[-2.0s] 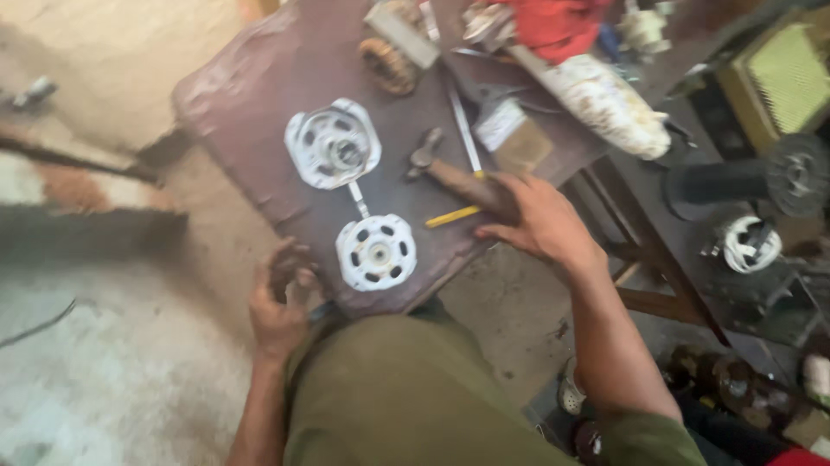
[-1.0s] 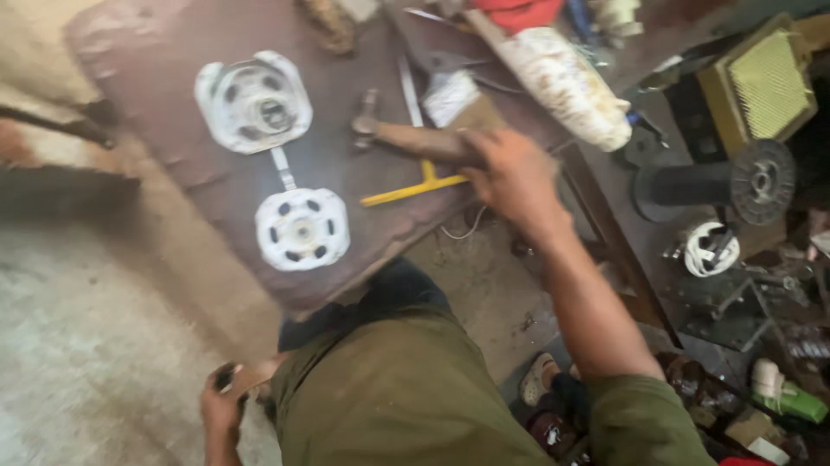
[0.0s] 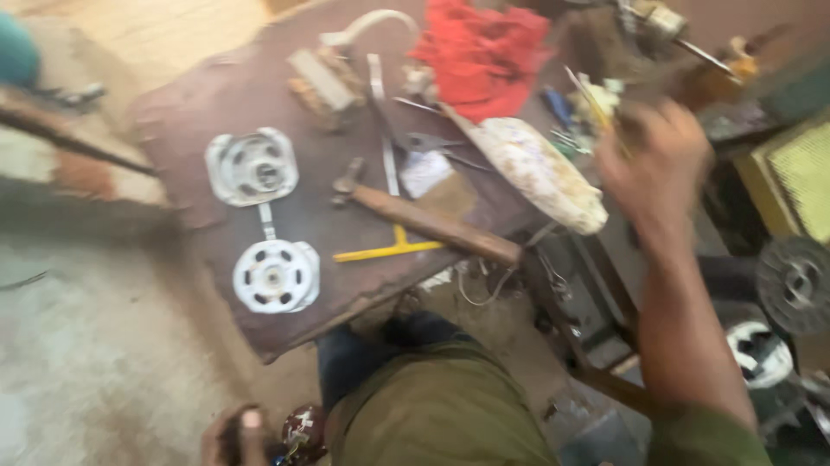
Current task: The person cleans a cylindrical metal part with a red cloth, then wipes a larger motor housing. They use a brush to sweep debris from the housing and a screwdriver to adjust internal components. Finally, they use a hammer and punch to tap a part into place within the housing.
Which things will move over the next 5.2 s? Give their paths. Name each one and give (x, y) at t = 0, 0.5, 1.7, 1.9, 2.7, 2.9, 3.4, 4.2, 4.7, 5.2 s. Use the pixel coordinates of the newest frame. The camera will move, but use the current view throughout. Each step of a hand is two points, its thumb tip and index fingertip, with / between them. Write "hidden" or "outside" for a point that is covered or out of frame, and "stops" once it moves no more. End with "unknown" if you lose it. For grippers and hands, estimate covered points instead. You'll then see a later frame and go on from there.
ball-peen hammer with wooden handle: (421, 220) (421, 220) (412, 321) (402, 318) (380, 354) (378, 355) (371, 351) (333, 386) (379, 367) (369, 366)
yellow-handled screwdriver: (599, 110) (344, 358) (292, 242) (300, 247) (318, 250) (323, 249) (327, 266) (336, 265) (310, 241) (338, 247)
left hand: (258, 404)/(248, 394) (335, 379)/(342, 354) (305, 260)/(302, 238) (306, 262)/(308, 239) (312, 264)/(323, 239) (316, 263)/(327, 237) (317, 272)/(331, 249) (318, 269)/(335, 250) (312, 259)/(321, 240) (318, 269)/(329, 248)
right hand: (587, 136)/(598, 124) (418, 303)/(401, 268) (416, 345)/(429, 338) (407, 345)/(420, 336) (390, 422)/(410, 376) (389, 423)/(410, 372) (381, 414)/(407, 363) (347, 443)/(377, 379) (390, 404)/(404, 389) (364, 380)/(392, 367)

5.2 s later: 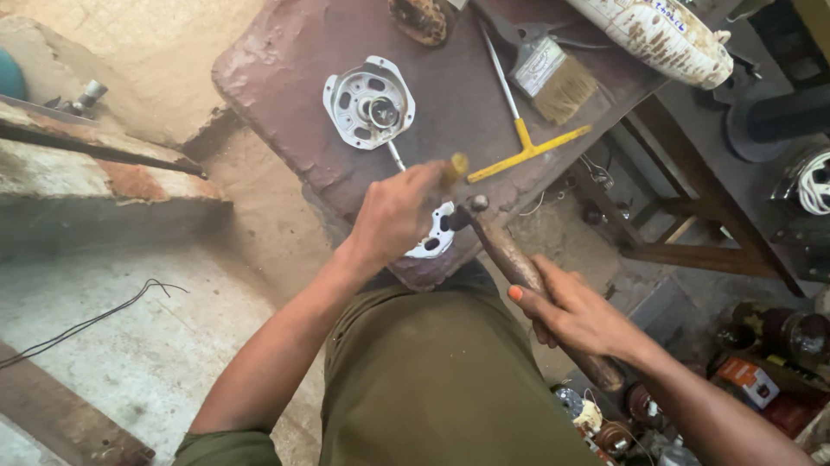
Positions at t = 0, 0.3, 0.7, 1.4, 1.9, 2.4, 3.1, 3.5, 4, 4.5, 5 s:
ball-peen hammer with wooden handle: (525, 274) (515, 277) (512, 276) (520, 280) (518, 282) (519, 281) (546, 282) (574, 283) (552, 288) (530, 275) (502, 270)
yellow-handled screwdriver: (453, 173) (424, 188) (426, 169) (370, 204) (395, 204) (403, 201) (436, 213) (436, 220) (418, 214) (399, 213) (414, 216)
left hand: (436, 202)/(446, 176) (420, 203)/(422, 183) (433, 196)/(421, 177) (395, 215)/(384, 193) (411, 212)/(398, 191) (418, 214)/(406, 188) (433, 223)/(434, 199) (435, 229)/(434, 205) (425, 224)/(420, 200) (408, 221)/(401, 202) (412, 218)/(408, 197)
right hand: (512, 291)/(521, 277) (504, 295)/(522, 279) (504, 295)/(522, 278) (503, 298)/(520, 283) (503, 301)/(516, 279) (503, 299)/(517, 286) (548, 326)/(547, 310) (553, 342)/(552, 306) (548, 349)/(545, 306) (523, 310)/(527, 297) (489, 287)/(497, 267)

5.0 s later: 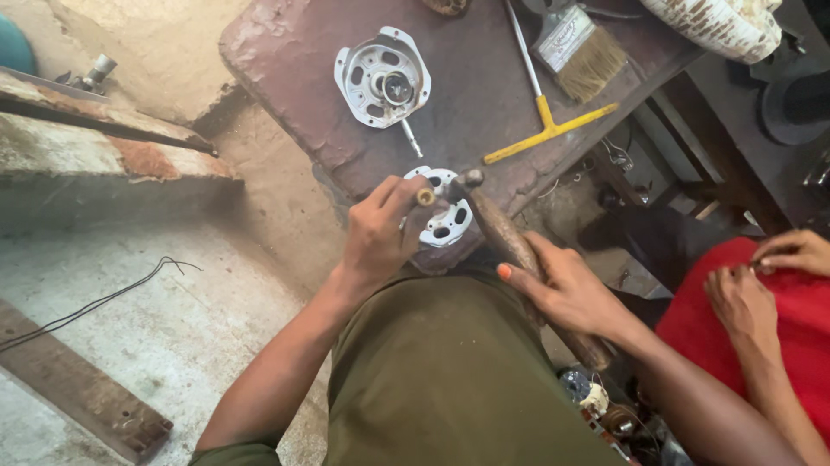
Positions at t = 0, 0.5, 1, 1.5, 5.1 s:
yellow-handled screwdriver: (427, 198) (375, 177) (422, 224) (387, 177) (424, 212)
left hand: (425, 200)/(421, 178) (403, 192)/(399, 178) (402, 206)/(408, 195) (406, 189)/(398, 176) (415, 206)/(421, 193)
right hand: (503, 272)/(511, 252) (498, 273)/(513, 258) (495, 279)/(514, 264) (493, 281)/(518, 269) unknown

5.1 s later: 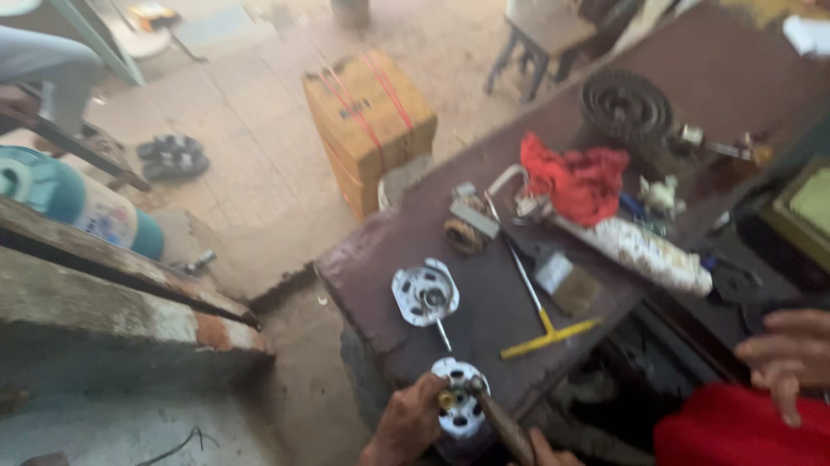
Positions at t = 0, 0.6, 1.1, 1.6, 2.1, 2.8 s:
ball-peen hammer with wooden handle: hidden (522, 455) (512, 462) (516, 460) outside outside
yellow-handled screwdriver: (447, 399) (407, 379) (416, 394) (411, 396) (433, 410) (461, 413)
left hand: (439, 392)/(445, 380) (424, 394)/(417, 372) (422, 405)/(429, 391) (421, 408)/(421, 387) (444, 410)/(436, 389) (446, 420)/(466, 394)

